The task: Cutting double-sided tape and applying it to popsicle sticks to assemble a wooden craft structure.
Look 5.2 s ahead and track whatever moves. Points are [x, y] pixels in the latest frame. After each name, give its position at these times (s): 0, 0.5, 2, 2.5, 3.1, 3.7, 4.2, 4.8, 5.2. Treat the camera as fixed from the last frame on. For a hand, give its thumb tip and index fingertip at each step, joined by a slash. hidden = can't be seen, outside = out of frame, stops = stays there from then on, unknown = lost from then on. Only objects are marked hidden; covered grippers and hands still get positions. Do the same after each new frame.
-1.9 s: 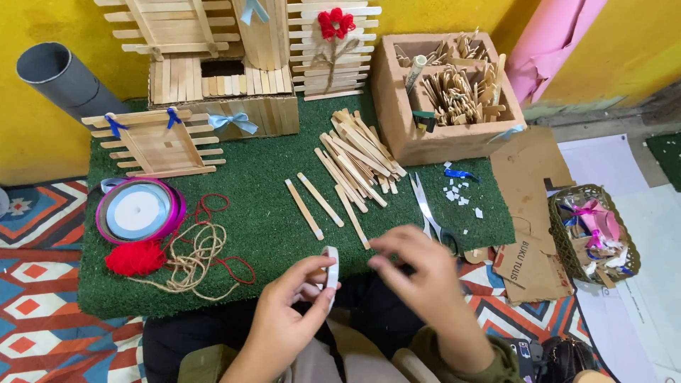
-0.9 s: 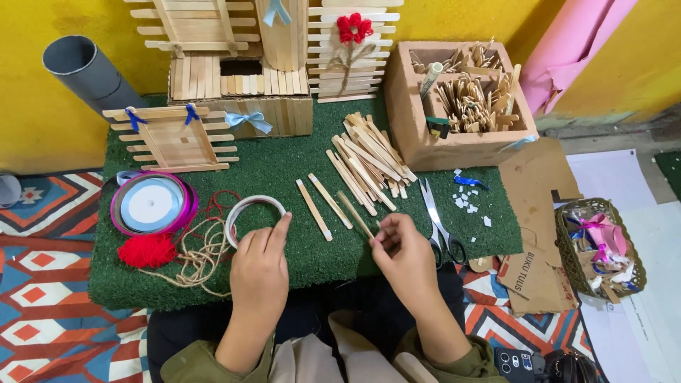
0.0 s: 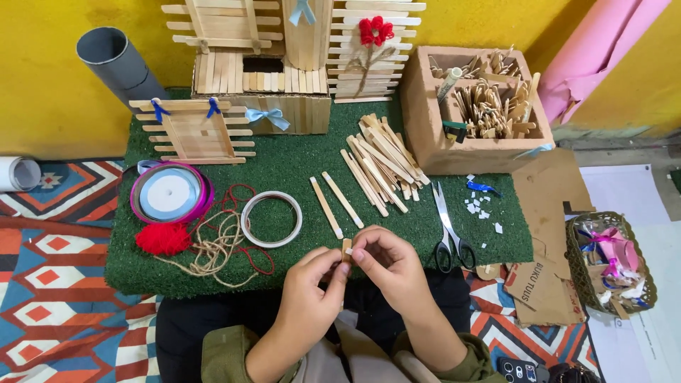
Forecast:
white double-sided tape roll: [271, 219] [271, 219] [271, 219] [271, 219] [271, 219] [271, 219] [271, 219] [269, 217] [298, 224]
wooden popsicle stick: [346, 255] [348, 257] [353, 258] [352, 297] [359, 278] [335, 266] [325, 256] [349, 233] [337, 217]
left hand: [347, 271]/[353, 261] [348, 273]/[351, 264] [348, 276]/[354, 264] [357, 287]/[366, 283] [357, 290]/[359, 287] [338, 267]/[335, 264] [321, 251]/[325, 239] [289, 242]/[290, 216] [303, 250]/[296, 217]
right hand: [355, 255]/[355, 252] [355, 256]/[355, 255] [353, 262]/[358, 258] [367, 263]/[351, 262] [363, 271]/[363, 273] [349, 280]/[348, 250] [330, 266]/[327, 242] [351, 244]/[351, 232] [333, 224]/[340, 217]

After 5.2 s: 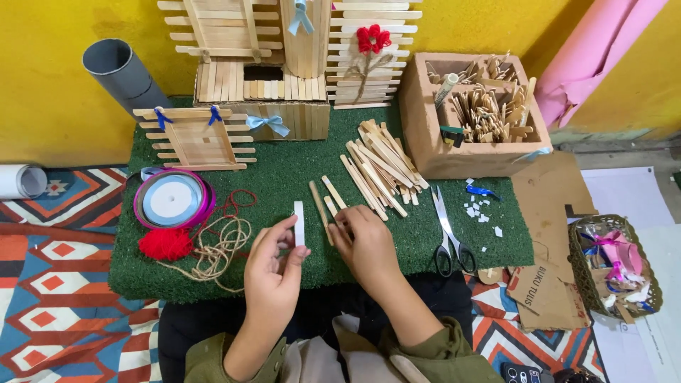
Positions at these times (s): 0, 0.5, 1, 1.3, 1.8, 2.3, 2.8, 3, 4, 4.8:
white double-sided tape roll: [298, 228] [307, 234] [308, 233] [291, 238] [288, 244] [297, 241] [302, 245] [304, 245] [307, 248] [315, 255]
black-handled scissors: [447, 230] [447, 230] [447, 230] [452, 229] [458, 240] [353, 262] [347, 263] [349, 263] [349, 268] [353, 275]
left hand: [304, 253]/[297, 220] [320, 266]/[316, 238] [320, 265]/[322, 252] [292, 257]/[289, 237] [292, 257]/[288, 222] [305, 266]/[310, 247] [311, 276]/[321, 255] [314, 276]/[323, 255] [313, 282]/[326, 260] [321, 293]/[330, 278]
right hand: [334, 228]/[341, 221] [329, 262]/[323, 232] [348, 270]/[335, 248] [457, 257]/[463, 240] [470, 270]/[470, 242] [360, 314]/[360, 263] [366, 300]/[351, 264] [373, 292]/[352, 264] [371, 304]/[351, 270] [383, 291]/[365, 272]

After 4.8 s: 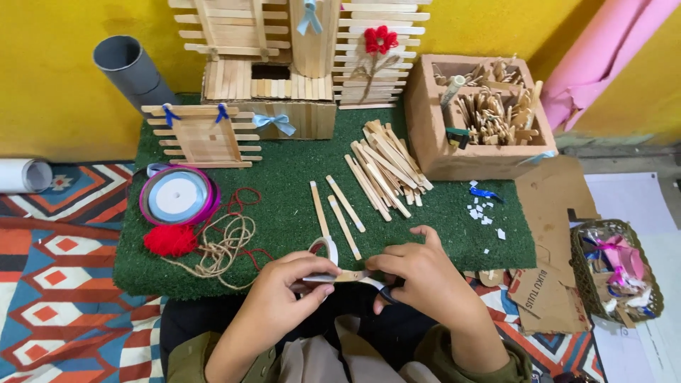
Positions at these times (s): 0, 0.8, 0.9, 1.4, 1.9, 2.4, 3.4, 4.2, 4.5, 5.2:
white double-sided tape roll: [323, 255] [336, 269] [347, 271] [359, 273] [264, 230] [259, 228] stops
black-handled scissors: [360, 277] [457, 222] [458, 231] stops
wooden popsicle stick: hidden hidden hidden hidden [405, 200] [370, 193] [350, 255] [356, 253] [356, 253] [361, 259]
left hand: [328, 293]/[336, 279] [335, 286]/[341, 253] [344, 293]/[353, 259] [357, 301]/[367, 257] [290, 256]/[302, 209] [329, 248]/[324, 219] [346, 271]/[349, 264] [350, 273]/[356, 263] [349, 272]/[353, 264] [355, 278]/[361, 265]
right hand: [389, 293]/[372, 274] [444, 254]/[442, 230] [398, 261]/[396, 237] [365, 265]/[374, 256] [402, 209]/[408, 193] [399, 228]/[402, 223] [360, 253]/[361, 253] [362, 249]/[359, 248] [361, 248]/[360, 247] [361, 251]/[365, 247]

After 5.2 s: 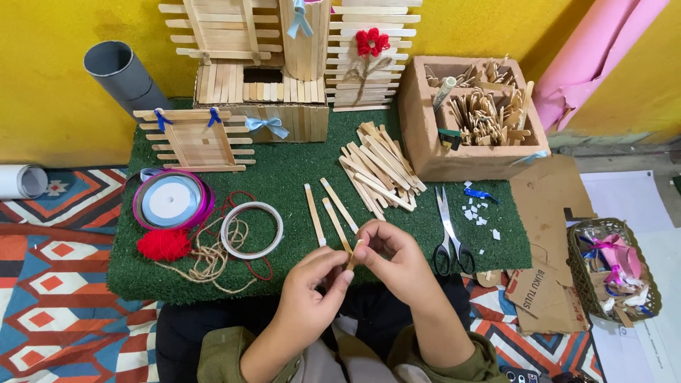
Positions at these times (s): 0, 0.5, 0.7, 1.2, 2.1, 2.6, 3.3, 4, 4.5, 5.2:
white double-sided tape roll: [251, 230] [251, 230] [251, 230] [257, 224] [283, 239] [300, 251] [305, 261] [313, 260] [271, 228] [267, 228]
black-handled scissors: [448, 231] [448, 231] [448, 231] [448, 231] [450, 243] [364, 255] [344, 261] [353, 266] [456, 239] [444, 227]
wooden popsicle stick: [352, 259] [356, 311] [351, 291] [388, 239] [376, 232] stops
left hand: [349, 279]/[355, 266] [358, 301]/[369, 300] [353, 285]/[362, 280] [289, 251]/[287, 221] [291, 257]/[288, 228] [305, 265]/[307, 240] [309, 278]/[316, 252] [315, 283]/[322, 263] [289, 256]/[293, 230] [354, 302]/[371, 265]
right hand: [355, 252]/[359, 248] [370, 275]/[367, 276] [364, 258]/[353, 241] [392, 250]/[391, 239] [461, 272]/[464, 249] [382, 291]/[374, 255] [378, 286]/[349, 261] [384, 286]/[361, 264] [442, 257]/[467, 244] [371, 274]/[373, 269]

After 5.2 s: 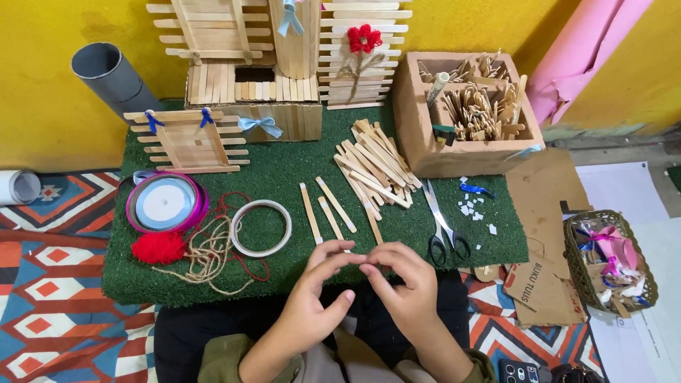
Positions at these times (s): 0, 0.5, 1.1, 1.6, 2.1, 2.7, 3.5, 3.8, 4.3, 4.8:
wooden popsicle stick: [375, 227] [375, 229] [339, 255] [336, 251] [335, 251] [334, 251] [335, 258] [339, 263] [334, 255] [320, 251]
left hand: [348, 299]/[364, 262] [346, 285]/[320, 227] [357, 271]/[359, 263] [354, 265]/[349, 270] [350, 267]/[350, 266] [350, 265]/[350, 264] [350, 270]/[353, 263] [356, 272]/[358, 268] [348, 265]/[349, 261] [339, 262]/[340, 258]
right hand: [365, 271]/[367, 266] [382, 254]/[390, 233] [370, 279]/[373, 258] [367, 278]/[369, 274] [366, 282]/[364, 273] [369, 283]/[368, 278] [367, 276]/[369, 272] [373, 272]/[377, 271] [378, 271]/[369, 267] [355, 277]/[357, 264]

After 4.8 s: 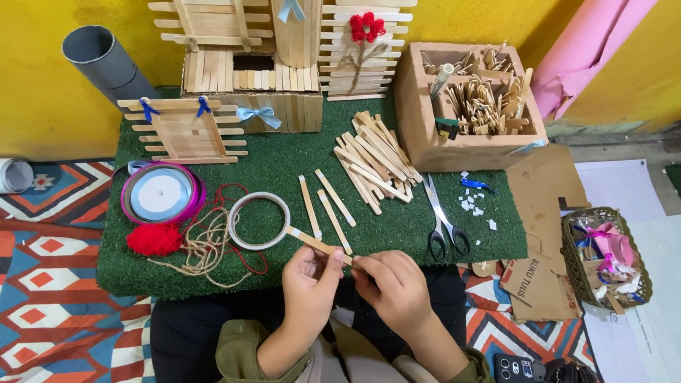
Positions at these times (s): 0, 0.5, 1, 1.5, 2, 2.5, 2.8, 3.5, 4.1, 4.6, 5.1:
wooden popsicle stick: [334, 221] [334, 221] [334, 221] [334, 221] [334, 221] [334, 221] [334, 221] [335, 230] [321, 240] stops
wooden popsicle stick: [320, 246] [319, 250] [316, 205] [323, 205] [324, 206] [324, 203] [349, 189] stops
left hand: [340, 257]/[340, 253] [335, 256]/[337, 255] [332, 209]/[332, 214] [339, 210]/[334, 228] [342, 213]/[331, 232] [340, 210]/[335, 229] [335, 203]/[334, 194] [349, 230]/[343, 202] [332, 241]/[340, 221] [334, 239]/[338, 210] [333, 239]/[338, 209]
right hand: [356, 273]/[358, 259] [353, 268]/[358, 263] [343, 230]/[348, 227] [350, 218]/[349, 212] [347, 228]/[348, 220] [347, 225]/[345, 221] [367, 209]/[366, 208] [373, 201]/[363, 197] [371, 202]/[364, 198] [373, 207]/[366, 205] [370, 207]/[363, 207]

